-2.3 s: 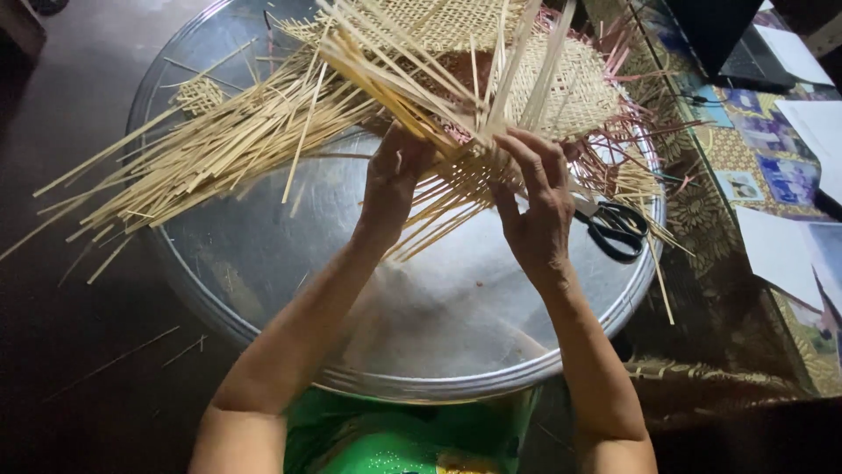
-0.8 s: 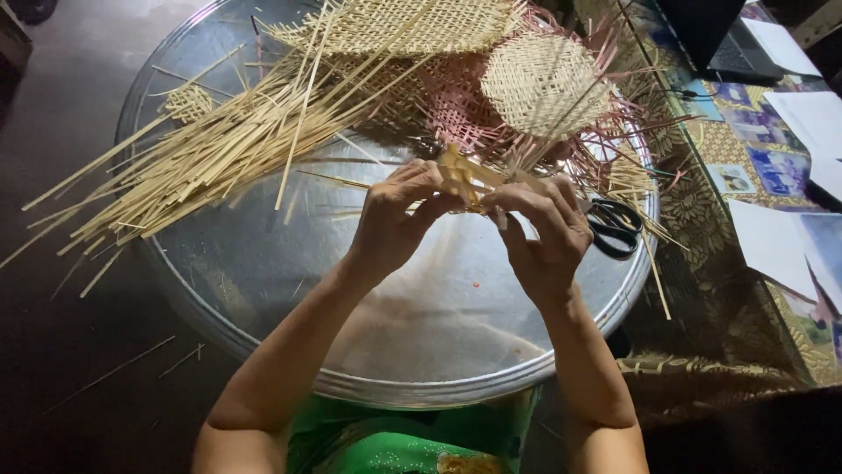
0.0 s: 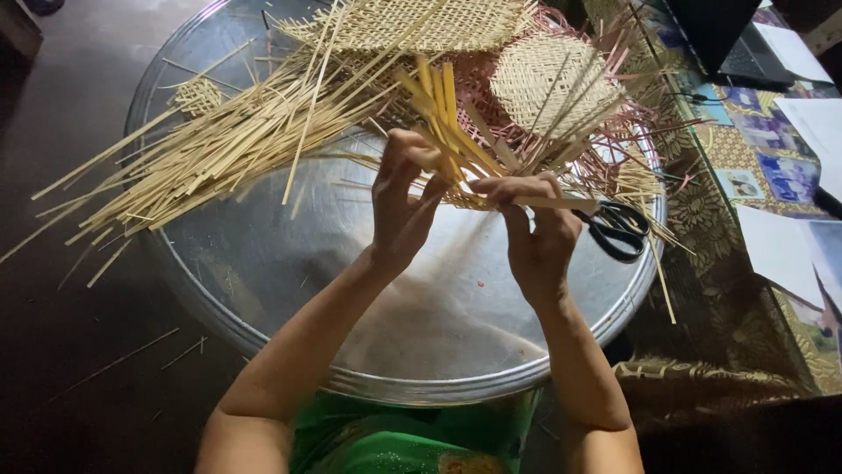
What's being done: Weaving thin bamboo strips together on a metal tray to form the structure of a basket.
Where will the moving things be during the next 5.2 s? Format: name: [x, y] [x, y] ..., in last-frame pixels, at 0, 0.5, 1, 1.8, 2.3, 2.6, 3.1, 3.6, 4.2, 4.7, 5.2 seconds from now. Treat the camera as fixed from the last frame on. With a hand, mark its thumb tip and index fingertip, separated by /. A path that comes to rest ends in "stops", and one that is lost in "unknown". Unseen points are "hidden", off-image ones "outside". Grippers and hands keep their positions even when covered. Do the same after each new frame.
partly woven bamboo basket with loose strip ends: [471, 184] [468, 178] [471, 196] [464, 203] [460, 203] [468, 200] [467, 203] [468, 205] [474, 204] [488, 191] [506, 192]
left hand: [457, 171]/[446, 169] [457, 192]/[458, 188] [447, 196]/[450, 196] [435, 229]/[440, 220] [411, 200]/[437, 195] [419, 200]/[447, 191] [433, 172]/[438, 168] [430, 178]/[431, 177] [441, 172]/[436, 179] [472, 179]/[487, 163] [506, 186]/[497, 173]
right hand: [501, 192]/[490, 198] [471, 200]/[468, 197] [466, 219]/[476, 172] [459, 223]/[470, 216] [457, 223]/[477, 216] [464, 221]/[481, 215] [463, 219]/[477, 213] [462, 222]/[473, 208] [478, 219]/[479, 214] [497, 204]/[501, 209] [514, 201]/[542, 183]

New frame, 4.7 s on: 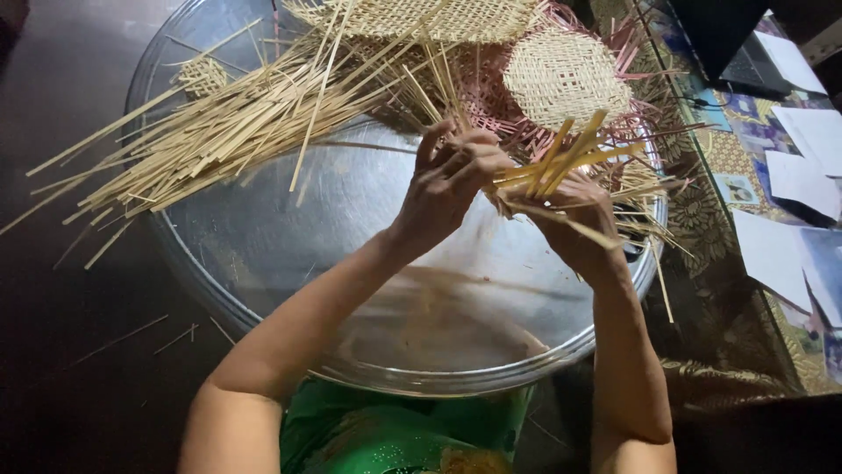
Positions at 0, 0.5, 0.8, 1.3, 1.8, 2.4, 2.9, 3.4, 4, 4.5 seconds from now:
partly woven bamboo basket with loose strip ends: [510, 187] [530, 189] [529, 171] [521, 150] [523, 153] [539, 198] [534, 202] [536, 217] [533, 212] [534, 226]
left hand: [496, 174]/[513, 159] [531, 183]/[523, 170] [519, 150]/[512, 146] [522, 109]/[514, 120] [529, 131]/[534, 128] [531, 193]/[531, 183] [505, 213]/[525, 193] [522, 237]/[526, 214] [521, 237]/[518, 216] [523, 247]/[522, 229]
right hand: [517, 201]/[521, 205] [536, 198]/[566, 181] [547, 213]/[632, 199] [523, 167]/[552, 134] [521, 182]/[542, 151] [532, 215]/[571, 229] [537, 220]/[544, 219] [537, 243]/[538, 228] [528, 253]/[537, 219] [535, 248]/[541, 227]

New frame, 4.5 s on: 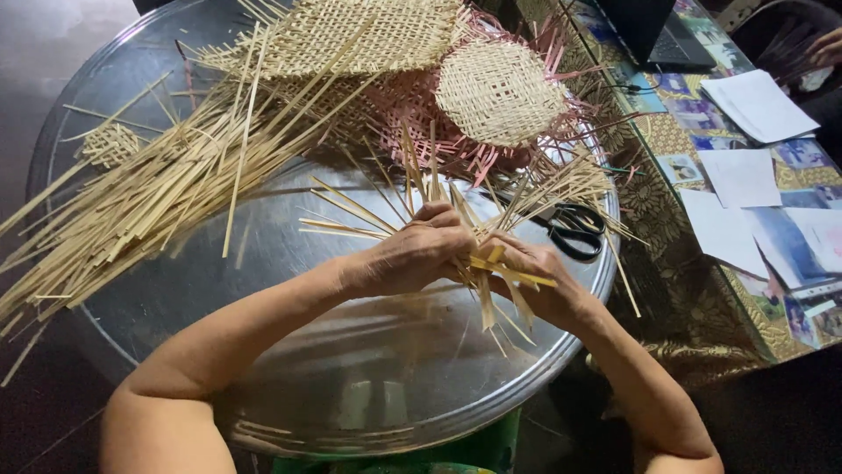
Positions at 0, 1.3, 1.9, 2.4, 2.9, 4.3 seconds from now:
partly woven bamboo basket with loose strip ends: [476, 257] [476, 252] [469, 244] [462, 234] [466, 235] [457, 224]
left hand: [470, 279]/[466, 262] [468, 277]/[464, 266] [466, 257]/[458, 254] [465, 254]/[453, 248] [467, 248]/[470, 229] [455, 218]/[468, 189]
right hand: [481, 280]/[482, 259] [471, 275]/[474, 264] [478, 261]/[485, 257] [471, 260]/[475, 258] [474, 249]/[474, 239] [470, 231]/[482, 218]

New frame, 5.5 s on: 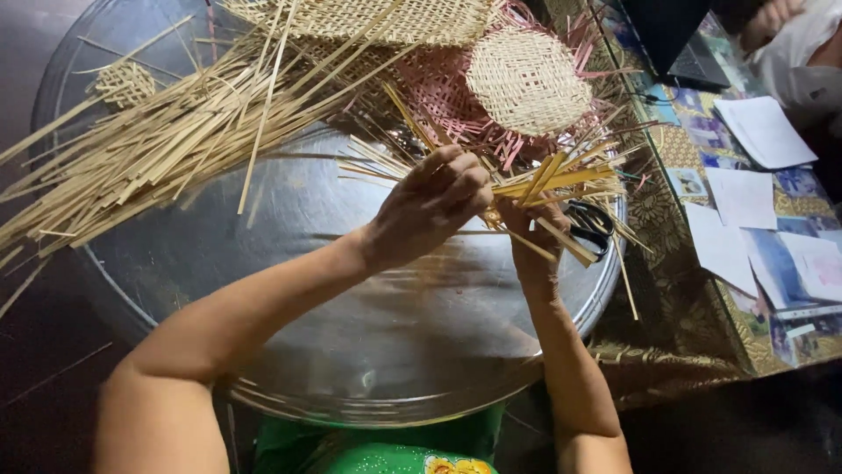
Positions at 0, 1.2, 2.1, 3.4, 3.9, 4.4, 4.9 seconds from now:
partly woven bamboo basket with loose strip ends: [497, 200] [484, 202] [472, 220] [452, 194] [463, 189] [469, 201] [445, 206]
left hand: [471, 199]/[481, 198] [469, 198]/[462, 173] [459, 245]/[466, 233] [449, 209]/[446, 196] [439, 192]/[454, 192] [447, 204]/[455, 201] [439, 220]/[439, 219]
right hand: [496, 202]/[507, 203] [516, 198]/[525, 209] [462, 216]/[466, 222] [440, 180]/[456, 200] [460, 187]/[465, 200] [464, 202]/[466, 213] [451, 211]/[458, 219]

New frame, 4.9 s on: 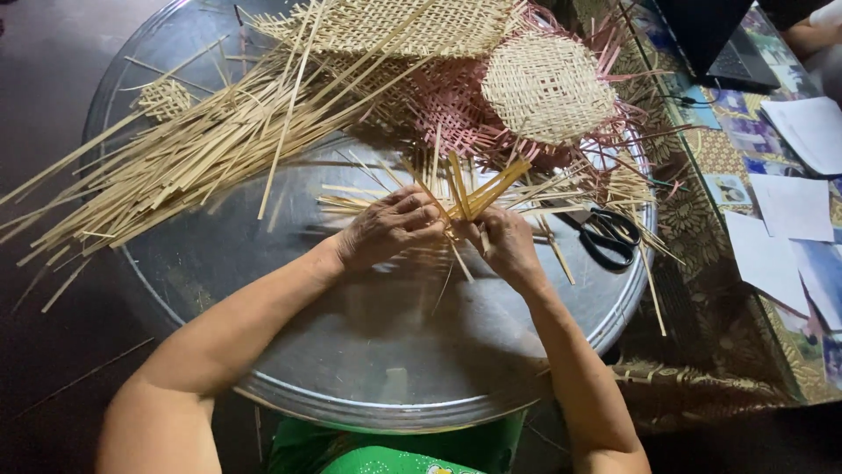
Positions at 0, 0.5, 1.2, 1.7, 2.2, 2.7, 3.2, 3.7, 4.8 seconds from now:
left hand: [445, 229]/[445, 228] [437, 251]/[436, 242] [447, 247]/[434, 228] [448, 223]/[439, 223] [444, 221]/[442, 204] [447, 224]/[442, 219] [454, 226]/[449, 218] [445, 222]/[441, 208] [425, 199]/[433, 190]
right hand: [460, 220]/[468, 228] [458, 222]/[469, 229] [457, 218]/[469, 226] [459, 226]/[458, 225] [456, 227]/[455, 219] [465, 233]/[460, 216] [477, 229]/[466, 212] [463, 228]/[465, 221] [444, 223]/[453, 214]

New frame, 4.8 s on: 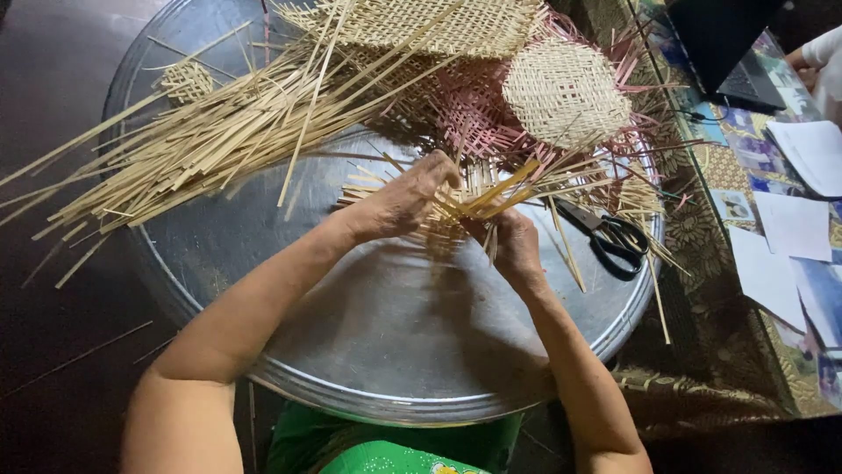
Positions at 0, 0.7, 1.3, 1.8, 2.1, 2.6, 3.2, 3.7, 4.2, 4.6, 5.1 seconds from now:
partly woven bamboo basket with loose strip ends: [455, 217] [460, 213] [468, 214] [464, 212] [466, 212] [472, 212] [478, 218] [473, 216] [471, 218] [468, 216] [464, 216]
left hand: [445, 198]/[452, 189] [447, 208]/[435, 210] [479, 202]/[470, 207] [439, 224]/[436, 217] [440, 218]/[435, 218] [445, 213]/[441, 210] [462, 214]/[450, 221] [455, 205]/[450, 208] [450, 205]/[458, 205] [428, 208]/[435, 212] [451, 213]/[452, 208]
right hand: [460, 223]/[469, 215] [461, 224]/[467, 215] [477, 223]/[477, 215] [467, 216]/[475, 200] [477, 211]/[479, 199] [482, 219]/[487, 220] [472, 221]/[477, 216] [475, 217]/[481, 211] [477, 229]/[478, 221] [472, 228]/[470, 221] [468, 228]/[469, 218]

